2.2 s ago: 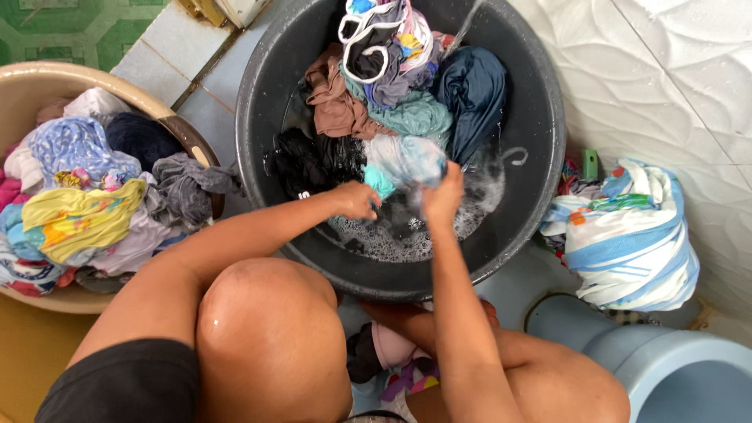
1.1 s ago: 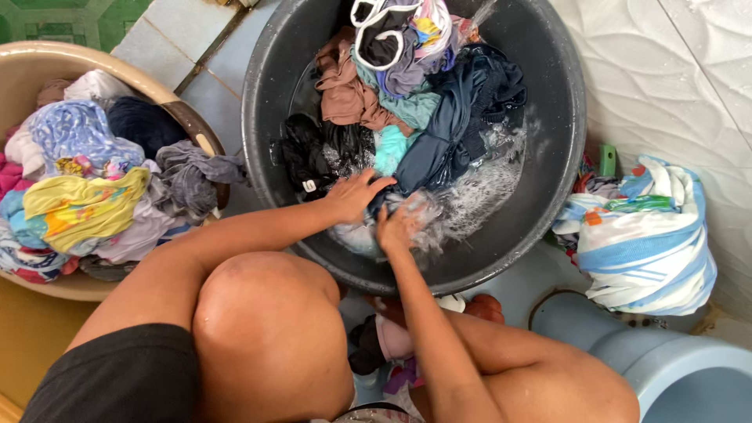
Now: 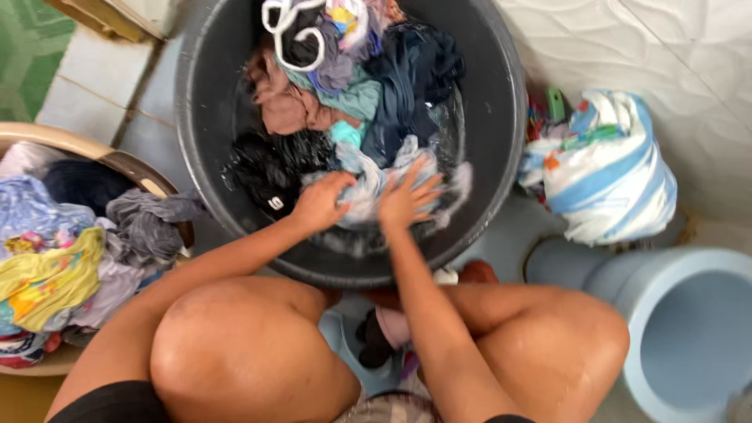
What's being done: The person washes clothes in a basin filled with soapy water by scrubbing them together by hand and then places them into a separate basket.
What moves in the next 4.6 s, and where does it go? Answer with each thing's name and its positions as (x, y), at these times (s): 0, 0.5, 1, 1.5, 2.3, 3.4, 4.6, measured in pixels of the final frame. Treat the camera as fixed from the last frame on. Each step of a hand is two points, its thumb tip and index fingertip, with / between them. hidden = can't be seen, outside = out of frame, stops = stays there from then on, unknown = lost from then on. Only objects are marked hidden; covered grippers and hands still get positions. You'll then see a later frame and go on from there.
pale blue and white garment: (374, 186) (362, 192) (367, 191) (369, 219) (347, 201) (360, 183) (319, 182)
brown garment: (286, 100) (286, 100) (286, 100) (286, 100) (286, 100) (286, 100) (318, 181)
multicolored garment with white straps: (317, 35) (317, 35) (317, 35) (317, 35) (317, 35) (317, 35) (276, 60)
left hand: (351, 204)/(354, 183) (337, 196)/(342, 189) (354, 222)/(353, 212) (322, 225)/(335, 202) (324, 206)/(327, 195) (313, 237)/(343, 208) (307, 129)/(306, 70)
right hand: (393, 183)/(427, 167) (364, 188)/(391, 180) (403, 173)/(428, 162) (409, 198)/(419, 190) (389, 179)/(427, 181) (371, 179)/(382, 152) (378, 218)/(358, 187)

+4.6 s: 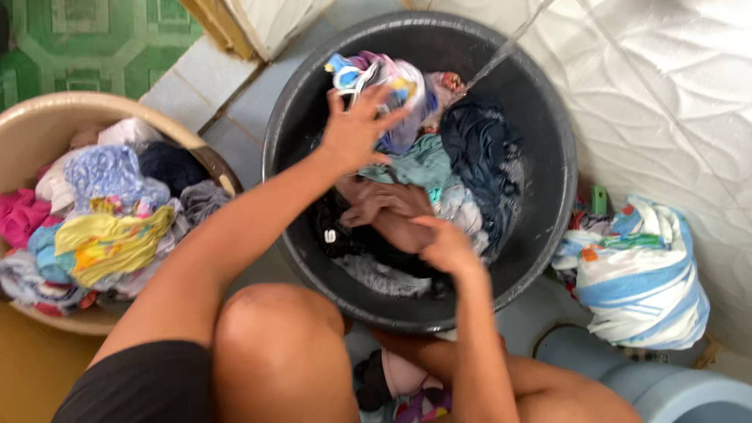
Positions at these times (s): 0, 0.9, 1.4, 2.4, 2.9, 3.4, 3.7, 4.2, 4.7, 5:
brown garment: (388, 209) (457, 163) (472, 166) (472, 166) (472, 166) (472, 166) (472, 166) (472, 166) (472, 166) (479, 181)
grey-green garment: (417, 165) (417, 165) (417, 165) (417, 165) (417, 165) (417, 165) (417, 165) (403, 209) (431, 211) (431, 211)
black garment with white logo: (341, 229) (341, 229) (346, 218) (391, 200) (376, 216) (373, 236) (429, 267) stops
plain black garment: (394, 253) (506, 172) (499, 184) (499, 184) (499, 184) (499, 184) (499, 184) (499, 184) (498, 131) (499, 120)
multicolored garment with white straps: (378, 96) (321, 158) stops
left hand: (384, 159)/(402, 111) (360, 239)/(369, 204) (363, 176)/(359, 171) (403, 162)/(424, 173) (384, 193)/(361, 193) (359, 238)/(359, 221) (367, 201)/(370, 170) (357, 223)/(345, 204) (439, 188)/(446, 159) (436, 158)/(435, 151)
right hand: (428, 255)/(415, 222) (459, 163)/(468, 141) (367, 233)/(360, 221) (388, 223)/(425, 183) (407, 180)/(417, 178) (394, 242)/(390, 239) (407, 196)/(429, 176) (394, 269)/(400, 251) (474, 172)/(468, 134) (466, 154)/(495, 127)

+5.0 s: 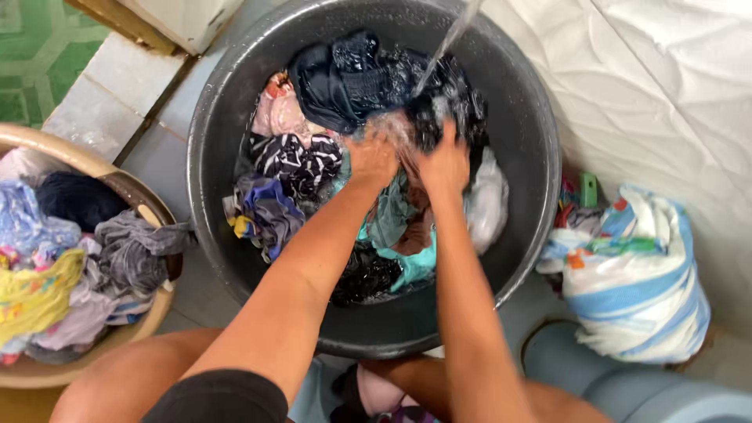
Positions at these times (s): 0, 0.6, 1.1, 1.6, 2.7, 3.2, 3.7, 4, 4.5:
pale blue and white garment: (486, 202) (476, 152) (472, 116) stops
turquoise garment: (409, 261) (409, 261) (409, 261) (409, 261) (409, 261) (409, 261) (409, 261) (409, 261) (403, 222)
brown garment: (414, 200) (430, 209) (426, 245) stops
grey-green garment: (390, 214) (378, 214) (396, 205) (396, 205) (396, 205) (396, 205) (396, 205) (396, 205) (402, 163)
plain black garment: (447, 112) (390, 112) (410, 124) (433, 164) (429, 122) (418, 147) (436, 138) stops
left hand: (390, 151)/(389, 141) (408, 217)/(417, 183) (397, 144)/(385, 115) (435, 125)/(413, 134) (383, 123)/(387, 82) (398, 128)/(393, 114) (416, 135)/(399, 109) (408, 186)/(391, 140) (391, 192)/(396, 154)
right hand: (418, 148)/(449, 114) (410, 144)/(416, 123) (428, 176)/(433, 171) (489, 151)/(437, 128) (408, 140)/(444, 109) (468, 97)/(500, 67) outside (428, 209)/(467, 210) (417, 169)/(438, 149)

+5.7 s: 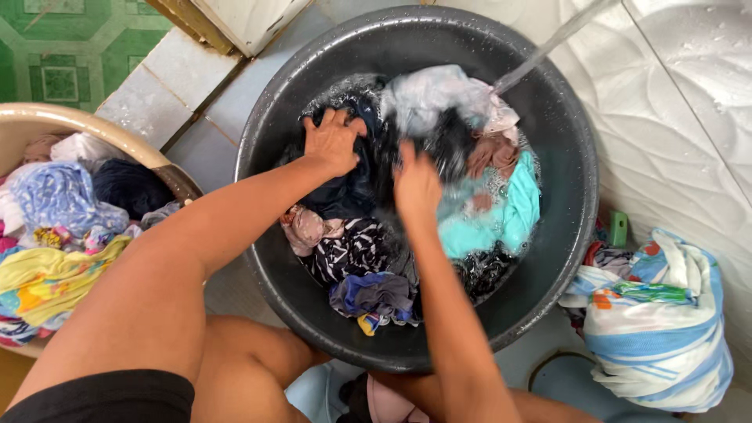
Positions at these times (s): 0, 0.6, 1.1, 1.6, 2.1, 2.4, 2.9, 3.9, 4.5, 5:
pale blue and white garment: (432, 96) (442, 88) (366, 116) stops
navy blue garment: (335, 165) (335, 157) (335, 157) (335, 157) (358, 181) (349, 181) (349, 182) (301, 233) stops
black garment with white logo: (482, 270) (482, 270) (482, 270) (482, 270) (482, 270) (538, 213) (516, 237) stops
black and white patterned garment: (356, 249) (356, 249) (356, 249) (356, 249) (356, 249) (356, 249) (356, 249) (356, 249) (386, 258) (426, 289)
pink floral garment: (305, 228) (305, 228) (305, 228) (305, 228) (305, 228) (305, 228) (305, 228) (305, 228) (330, 280) (354, 293)
left hand: (358, 164)/(363, 137) (423, 130)/(411, 109) (402, 177)/(409, 150) (409, 177)/(421, 161) (349, 248)/(380, 206) (346, 237)/(369, 198) (336, 209)/(350, 186) (335, 240)/(366, 213) (360, 230)/(369, 210) (429, 191)/(462, 227)
right hand: (395, 173)/(406, 150) (447, 157)/(481, 144) (450, 185)/(479, 183) (407, 206)/(444, 193) (459, 235)/(491, 229) (470, 203)/(503, 197) (380, 213)/(401, 191) (367, 233)/(394, 218) (399, 262)/(402, 247) (419, 302)/(486, 271)

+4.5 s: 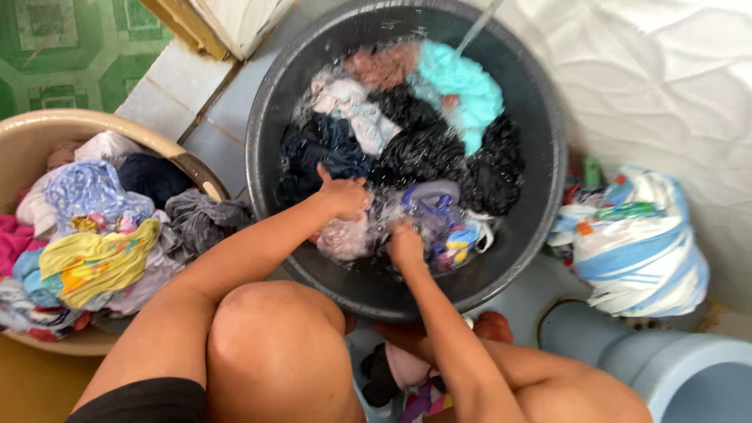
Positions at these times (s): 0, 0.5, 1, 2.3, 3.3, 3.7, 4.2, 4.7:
pale blue and white garment: (353, 108) (353, 108) (353, 108) (353, 108) (353, 108) (342, 129) (314, 159) (332, 157)
plain black garment: (421, 143) (421, 143) (421, 143) (421, 143) (421, 143) (421, 143) (375, 119) (397, 154)
multicolored garment with white straps: (452, 226) (452, 226) (452, 226) (452, 226) (452, 226) (452, 226) (452, 226) (475, 195)
black and white patterned garment: (388, 226) (438, 191) (396, 229) (428, 189) (438, 142) stops
pink floral garment: (344, 235) (480, 229) stops
left hand: (361, 205)/(366, 187) (420, 144)/(453, 175) (387, 216)/(385, 206) (425, 194)/(427, 187) (359, 165)/(361, 128) (347, 196)/(361, 151) (379, 184)/(376, 166) (363, 213)/(366, 178)
right hand: (399, 234)/(400, 220) (430, 206)/(480, 168) (418, 207)/(425, 200) (403, 188)/(433, 177) (414, 187)/(445, 168) (442, 138)/(447, 145) (381, 147)/(389, 127) (425, 187)/(449, 165)

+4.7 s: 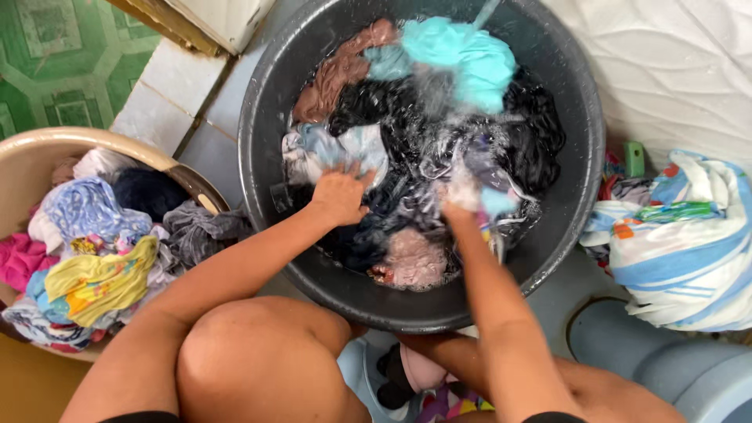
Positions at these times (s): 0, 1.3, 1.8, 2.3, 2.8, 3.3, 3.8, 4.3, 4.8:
pale blue and white garment: (335, 153) (376, 248) stops
multicolored garment with white straps: (488, 194) (490, 154) (490, 154) (490, 154) (490, 154) (491, 158) (490, 164) (509, 174) (499, 196)
blue Downy sachets: hidden hidden hidden hidden hidden hidden hidden (612, 148) (605, 189)
left hand: (366, 214)/(369, 176) (365, 201)/(362, 149) (358, 205)/(355, 155) (367, 202)/(361, 153) (362, 200)/(363, 160) (544, 205)/(552, 180) (496, 209)/(512, 194) (497, 203)/(517, 184) (543, 238)/(603, 118)
right hand: (436, 182)/(463, 157) (389, 152)/(389, 134) (466, 162)/(470, 157) unknown

